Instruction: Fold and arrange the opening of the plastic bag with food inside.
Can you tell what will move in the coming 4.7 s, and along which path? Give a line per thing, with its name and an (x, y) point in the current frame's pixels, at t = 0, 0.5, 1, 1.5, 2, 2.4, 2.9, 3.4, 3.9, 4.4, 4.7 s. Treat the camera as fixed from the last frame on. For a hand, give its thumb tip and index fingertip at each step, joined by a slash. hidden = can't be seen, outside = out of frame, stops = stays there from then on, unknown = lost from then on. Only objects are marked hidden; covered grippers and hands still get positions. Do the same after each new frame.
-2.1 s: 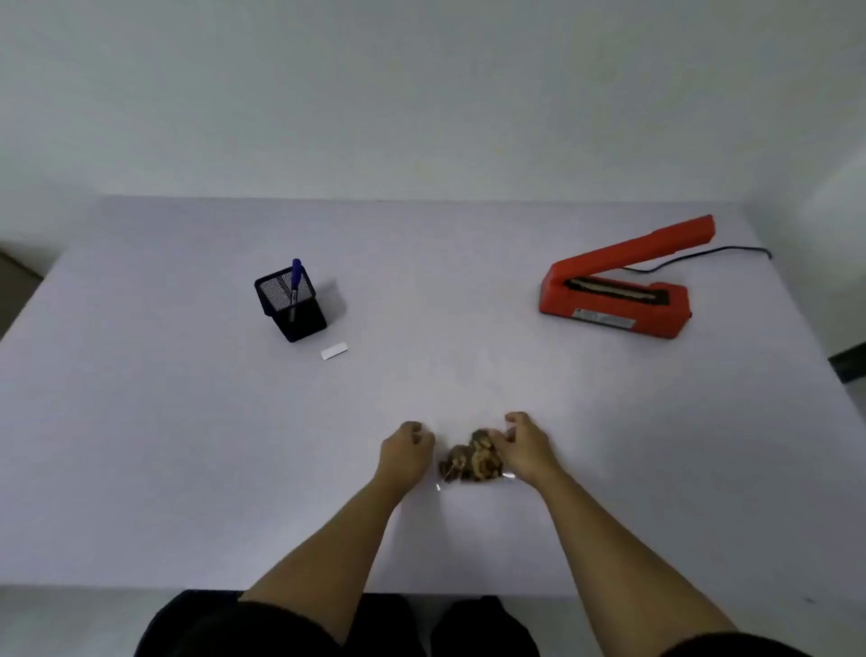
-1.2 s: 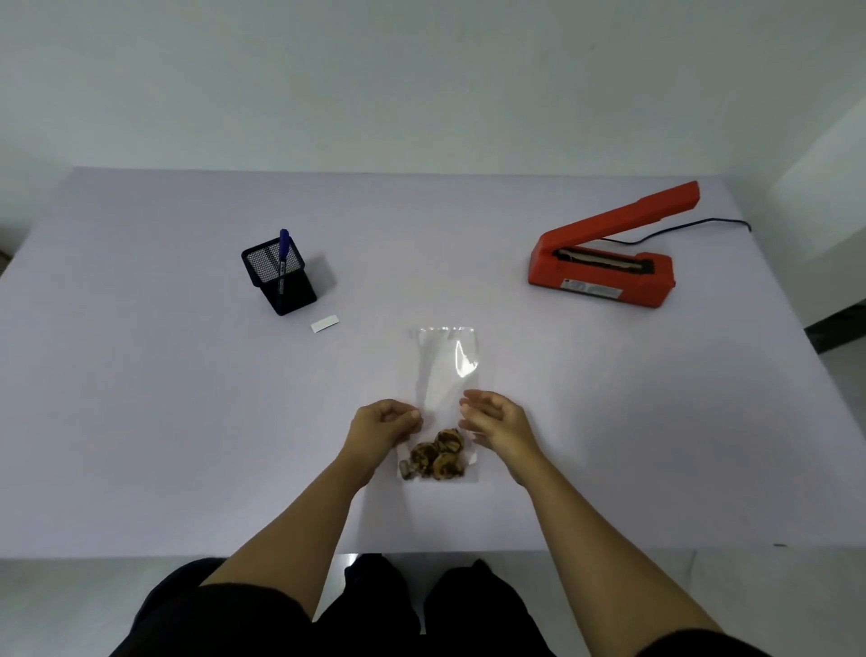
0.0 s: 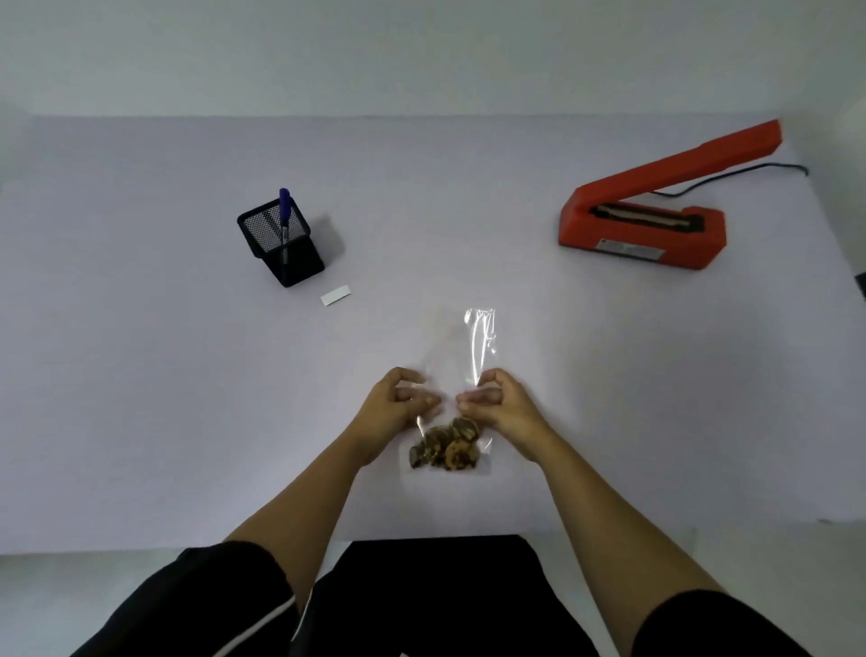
left hand: (433, 403)/(427, 387) (431, 395)/(410, 361) (434, 419)/(445, 406) (433, 415)/(443, 402) (433, 410)/(448, 402) (433, 410)/(445, 371) (430, 394)/(442, 373) (423, 396)/(444, 360) (425, 369)/(438, 353) (421, 377)/(432, 328) (427, 373)/(426, 320)
right hand: (458, 404)/(471, 384) (462, 401)/(482, 367) (463, 406)/(457, 394) (466, 408)/(458, 394) (468, 408)/(460, 395) (466, 405)/(457, 379) (471, 383)/(459, 368) (471, 388)/(456, 358) (471, 363)/(457, 348) (468, 371)/(455, 327) (475, 366)/(459, 326)

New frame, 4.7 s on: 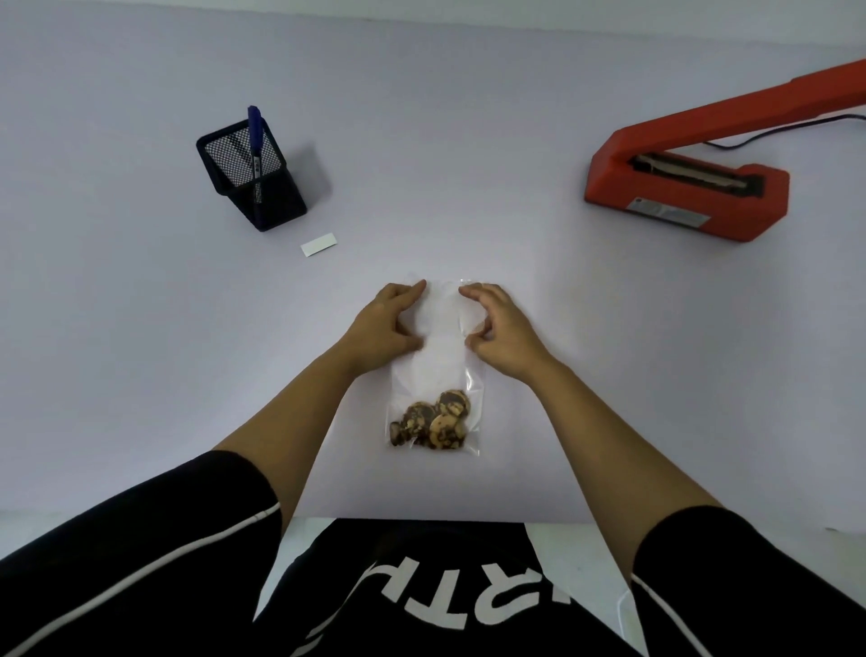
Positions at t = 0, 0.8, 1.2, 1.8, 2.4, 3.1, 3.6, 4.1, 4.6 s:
left hand: (419, 341)/(423, 280) (430, 349)/(426, 334) (431, 376)/(423, 372) (426, 386)/(430, 382) (423, 386)/(435, 382) (408, 321)/(415, 324) (414, 301)/(421, 301) (418, 372)/(425, 373) (415, 285)/(421, 286)
right hand: (474, 337)/(460, 290) (467, 348)/(465, 328) (459, 367)/(462, 355) (454, 371)/(450, 371) (460, 371)/(445, 352) stops

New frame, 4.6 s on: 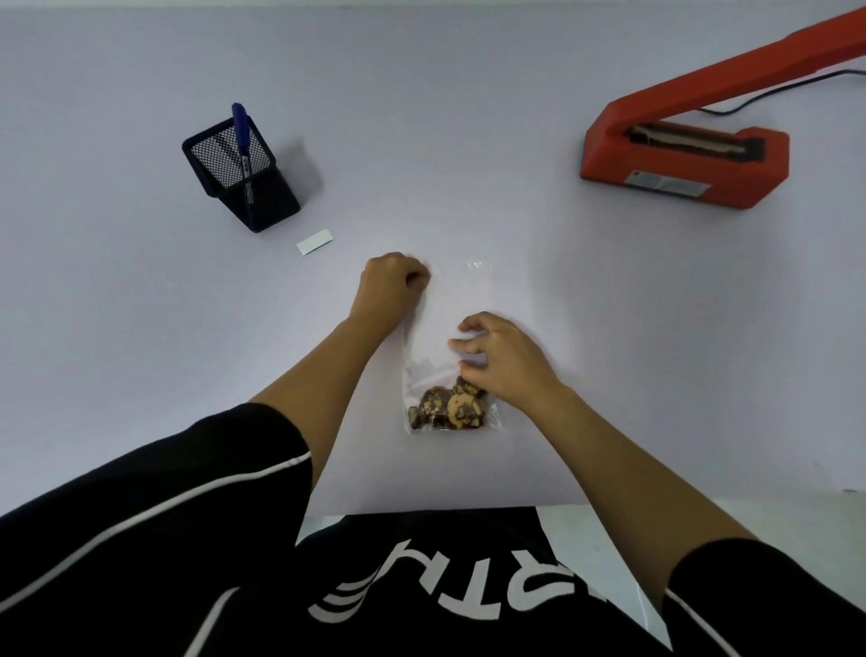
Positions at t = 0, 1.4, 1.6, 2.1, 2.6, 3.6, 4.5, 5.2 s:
clear plastic bag of dried mushrooms: (448, 350) (458, 346) (457, 347) (459, 346) (460, 348) (459, 346) (456, 342) (466, 342)
left hand: (416, 276)/(422, 276) (444, 365)/(446, 356) (444, 366)/(447, 356) (446, 365)/(449, 354) (449, 364)/(454, 325) (453, 364)/(411, 300) (450, 363)/(434, 310) (439, 324)/(445, 303)
right hand: (462, 361)/(451, 342) (468, 284)/(462, 275) (442, 317)/(436, 307) (464, 318)/(459, 307) (488, 325)/(482, 313) (485, 340)/(526, 313) (485, 348)/(482, 317) (500, 340)/(501, 308)

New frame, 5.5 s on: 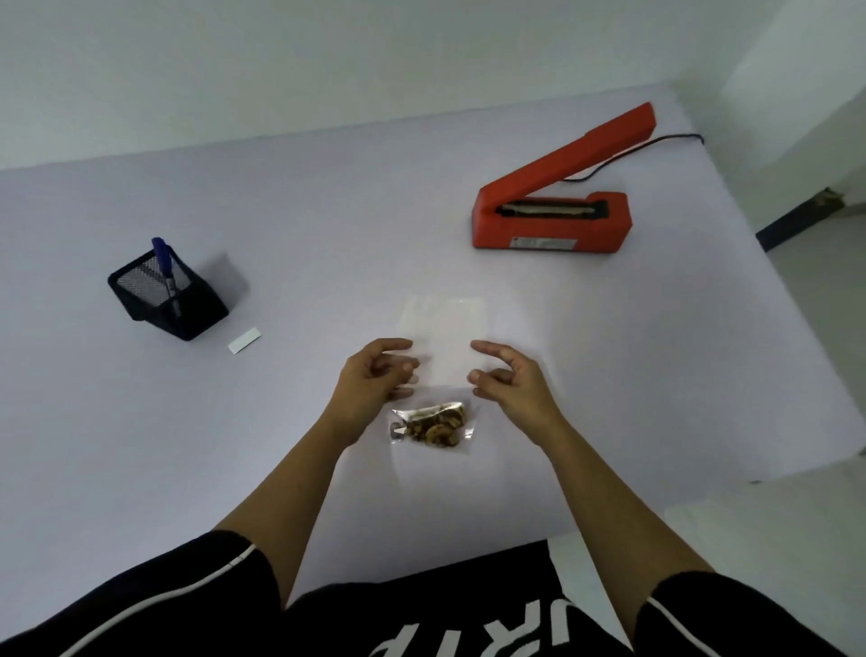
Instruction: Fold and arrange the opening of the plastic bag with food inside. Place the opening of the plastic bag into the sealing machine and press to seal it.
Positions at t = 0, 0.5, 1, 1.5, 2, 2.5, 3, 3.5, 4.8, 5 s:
clear plastic bag of dried mushrooms: (440, 375) (563, 317) (570, 273) (560, 268) (559, 268) (558, 273) (556, 275) (554, 278) stops
red heat sealer: (553, 211) (553, 211) (553, 211) (553, 211) (553, 211) (579, 194) (555, 209) (542, 221) stops
left hand: (414, 364)/(416, 345) (531, 309)/(534, 309) (533, 258)/(547, 267) (525, 248)/(536, 259) (526, 248)/(538, 259) (526, 251)/(537, 262) (524, 252)/(534, 262) (523, 252)/(532, 264) (551, 260)/(546, 278) (547, 264)/(547, 272)
right hand: (476, 375)/(476, 344) (595, 318)/(594, 289) (601, 261)/(598, 240) (590, 257)/(590, 234) (591, 252)/(592, 237) (656, 92)/(653, 49) (622, 163)/(619, 134) (605, 197)/(607, 164) (600, 202)/(602, 167) (599, 202)/(601, 167)

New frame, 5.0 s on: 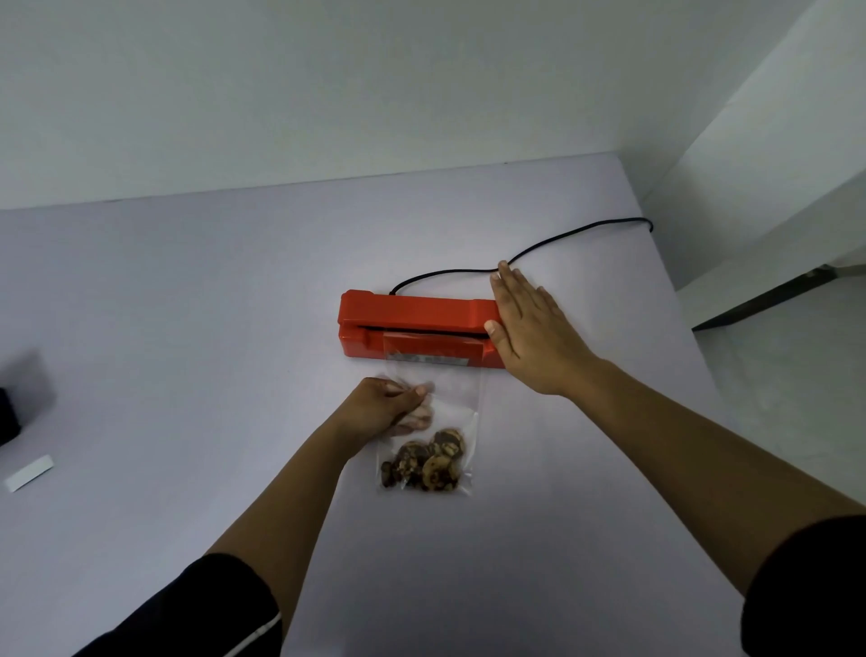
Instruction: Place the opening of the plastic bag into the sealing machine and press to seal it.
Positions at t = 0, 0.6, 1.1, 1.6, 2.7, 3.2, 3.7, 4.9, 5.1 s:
clear plastic bag of dried mushrooms: (432, 410) (429, 411) (430, 411) (428, 406) (437, 381) (441, 382) (437, 389) stops
red heat sealer: (432, 329) (431, 329) (432, 328) (431, 321) (422, 321) stops
left hand: (426, 389)/(433, 392) (424, 392)/(432, 394) (422, 391)/(430, 394) (419, 391)/(424, 402) (388, 343)/(391, 343) (391, 333)/(392, 333) (386, 338)/(393, 347) (395, 341)/(400, 353) (390, 341)/(393, 350)
right hand: (489, 320)/(498, 272) (488, 321)/(496, 273) (490, 322)/(497, 269) (409, 262)/(440, 165) (488, 361)/(511, 286) stops

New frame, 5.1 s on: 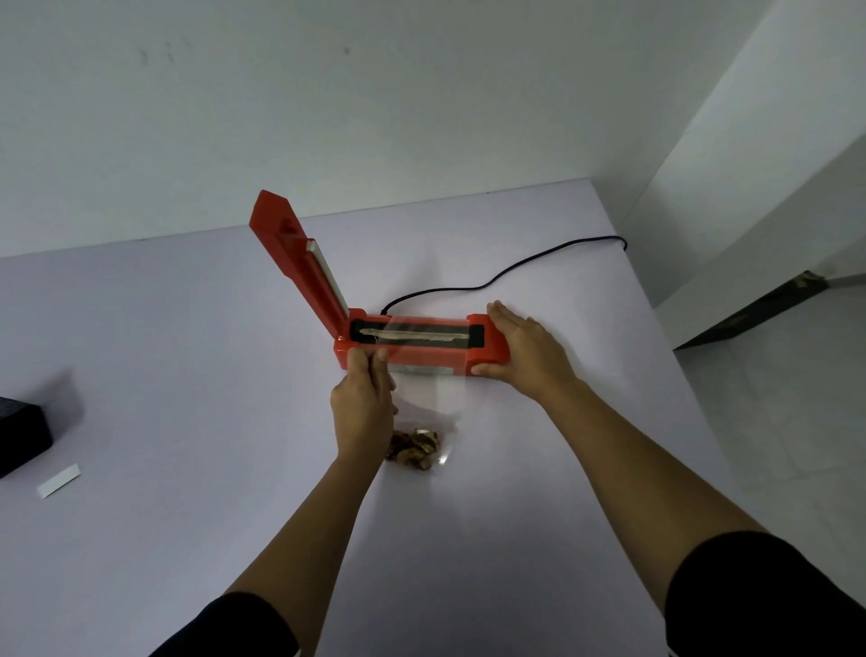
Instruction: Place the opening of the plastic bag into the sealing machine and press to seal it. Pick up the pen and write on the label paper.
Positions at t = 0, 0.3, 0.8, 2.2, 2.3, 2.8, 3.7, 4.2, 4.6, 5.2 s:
clear plastic bag of dried mushrooms: (422, 397) (417, 397) (404, 389) (282, 497) (282, 496) (273, 516) stops
red heat sealer: (413, 335) (412, 335) (411, 334) (432, 325) stops
left hand: (378, 350)/(381, 359) (369, 353)/(381, 369) (355, 363)/(373, 380) (230, 444)/(231, 459) (232, 445)/(227, 445) (211, 440)/(199, 438) outside outside outside outside
right hand: (470, 370)/(491, 301) (469, 371)/(490, 303) (471, 374)/(494, 296) (297, 549)/(311, 548) (297, 550)/(312, 547) (296, 526)/(310, 528) outside outside outside outside

